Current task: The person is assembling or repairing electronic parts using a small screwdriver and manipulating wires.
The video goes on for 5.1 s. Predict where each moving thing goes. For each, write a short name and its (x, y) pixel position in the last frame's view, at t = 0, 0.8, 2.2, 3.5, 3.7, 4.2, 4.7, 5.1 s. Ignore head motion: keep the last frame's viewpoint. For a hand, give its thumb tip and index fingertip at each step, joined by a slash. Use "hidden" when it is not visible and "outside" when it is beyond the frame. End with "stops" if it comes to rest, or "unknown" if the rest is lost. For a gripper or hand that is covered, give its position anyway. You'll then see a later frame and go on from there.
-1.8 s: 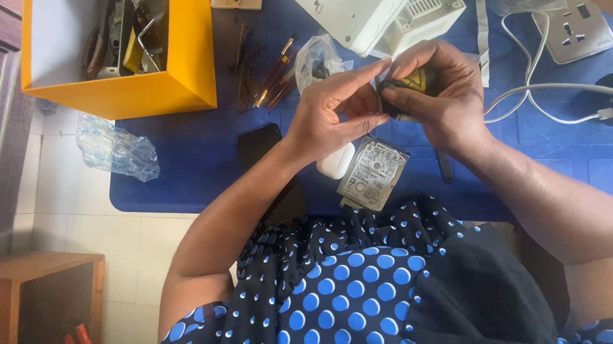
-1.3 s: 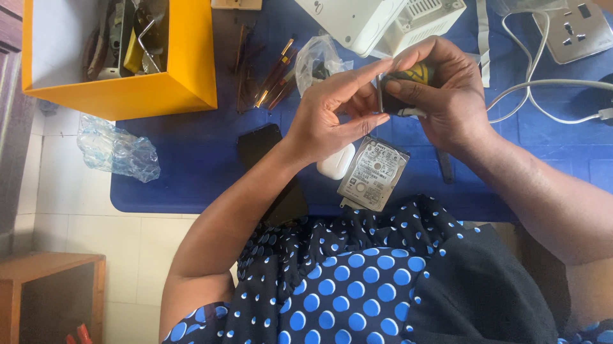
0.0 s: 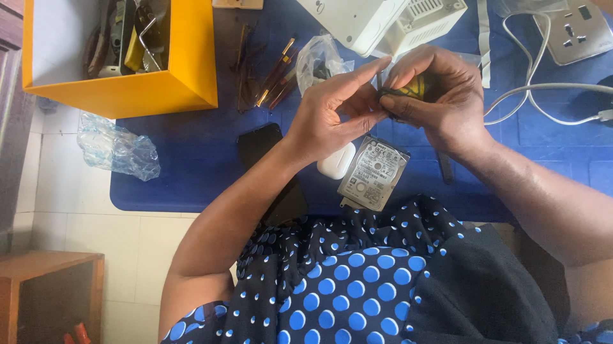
long silver screw: (379, 86) (382, 91) (385, 89) (366, 81) (367, 84) (362, 81) (353, 71) (359, 74)
black and yellow patterned cloth: (407, 92) (411, 87) (414, 86) (401, 98) (403, 103) (400, 93) (399, 92) (394, 96)
left hand: (382, 117)/(386, 59) (383, 119)/(386, 63) (381, 115)/(390, 62) (363, 83)/(371, 61) (367, 90)/(373, 67) (358, 81)/(365, 61) (347, 68)/(347, 66) (352, 77)/(353, 70)
right hand: (388, 104)/(401, 89) (396, 88)/(411, 76) (399, 84)/(410, 69) (382, 103)/(396, 91) (375, 110)/(385, 100) (386, 94)/(399, 78) (389, 93)/(402, 75) (385, 95)/(397, 78)

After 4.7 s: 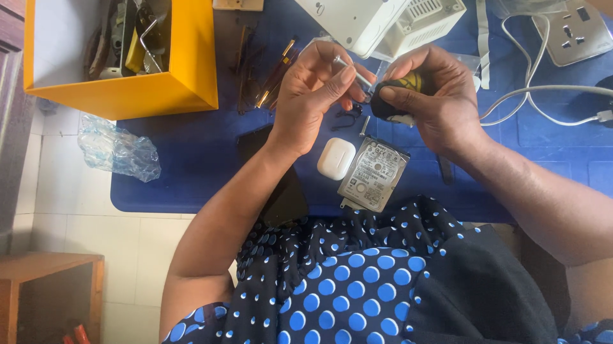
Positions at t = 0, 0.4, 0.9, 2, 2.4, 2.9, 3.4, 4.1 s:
long silver screw: (353, 74) (359, 77) (357, 76) (361, 81) (362, 85) (365, 90) (372, 93) (375, 94)
left hand: (347, 71)/(347, 69) (352, 80)/(353, 73) (351, 78)/(356, 63) (358, 85)/(367, 54) (362, 91)/(369, 56) (365, 99)/(368, 74) (368, 107)/(373, 86) (367, 102)/(373, 88)
right hand: (388, 96)/(401, 78) (385, 98)/(396, 81) (386, 99)/(397, 81) (387, 100)/(396, 85) (383, 104)/(391, 88) (392, 93)/(404, 76) (395, 90)/(408, 77) (390, 92)/(402, 75)

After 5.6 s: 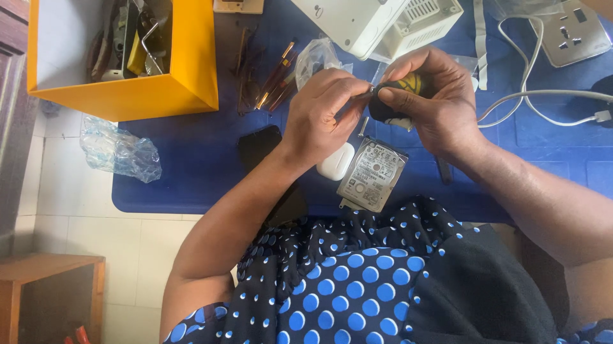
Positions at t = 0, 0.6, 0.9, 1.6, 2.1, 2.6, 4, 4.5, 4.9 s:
black and yellow patterned cloth: (396, 97) (395, 100) (394, 100) (384, 122) (381, 139) (384, 130) (383, 140) (383, 135) (384, 135)
left hand: (364, 100)/(366, 87) (367, 99)/(367, 87) (367, 93)/(370, 71) (358, 89)/(363, 75) (352, 82)/(356, 74) (346, 81)/(348, 77) (354, 87)/(353, 82) stops
right hand: (386, 97)/(399, 80) (383, 100)/(396, 81) (385, 98)/(396, 79) (359, 120)/(360, 111) (366, 109)/(354, 113) (374, 94)/(366, 100) (369, 104)/(356, 117) (371, 99)/(357, 111) (373, 95)/(356, 112)

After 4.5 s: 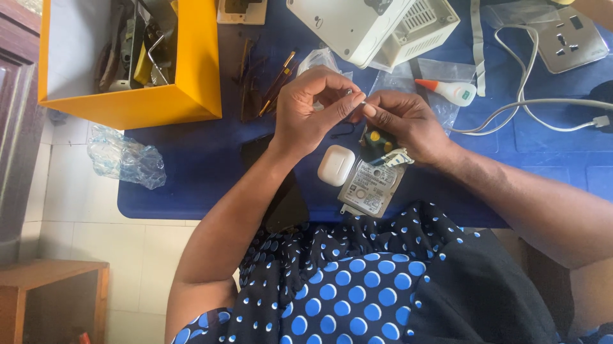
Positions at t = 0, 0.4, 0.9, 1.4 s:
long silver screw: (359, 99) (359, 98) (358, 95) (346, 89)
left hand: (357, 98)/(354, 96) (356, 99)/(353, 94) (355, 99)/(354, 90) (343, 91)/(340, 83)
right hand: (370, 110)/(357, 122) (371, 106)/(355, 122) (378, 96)/(363, 115) (377, 95)/(356, 107)

